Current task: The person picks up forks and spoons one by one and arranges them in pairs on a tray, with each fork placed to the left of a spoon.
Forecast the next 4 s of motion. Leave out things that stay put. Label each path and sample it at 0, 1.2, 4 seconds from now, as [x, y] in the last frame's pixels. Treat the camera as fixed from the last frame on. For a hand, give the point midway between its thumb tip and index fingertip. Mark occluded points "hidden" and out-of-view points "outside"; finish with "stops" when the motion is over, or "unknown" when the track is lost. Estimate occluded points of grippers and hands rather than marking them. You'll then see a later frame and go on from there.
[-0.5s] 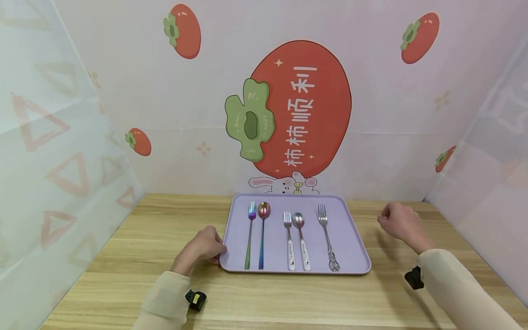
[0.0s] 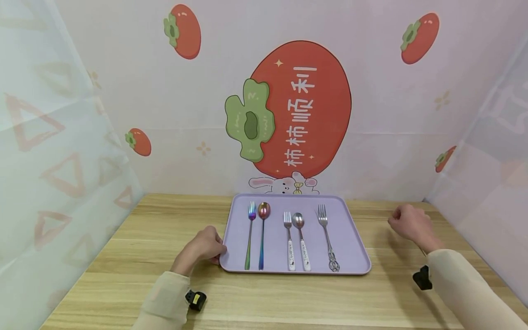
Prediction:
right hand: [394, 223] [409, 229] [408, 237]

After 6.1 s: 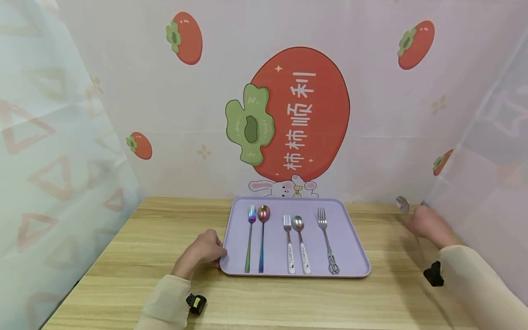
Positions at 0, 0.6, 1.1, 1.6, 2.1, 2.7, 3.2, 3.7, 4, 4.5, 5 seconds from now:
plain silver long-handled spoon: [413, 228] [412, 223] [406, 221] [386, 223] [373, 225] [363, 225] [353, 228] [346, 234] [344, 237] [341, 240] [339, 242]
right hand: [408, 224] [410, 222] [405, 219] [385, 222] [373, 223] [363, 223] [354, 228] [346, 234] [344, 236] [341, 238] [338, 240]

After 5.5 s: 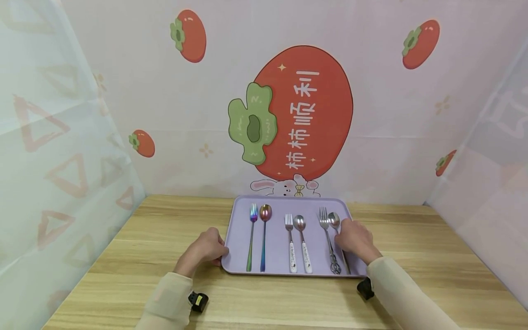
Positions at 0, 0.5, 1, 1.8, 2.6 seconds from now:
right hand: [341, 241] [341, 242] [342, 243] [361, 253] [364, 254]

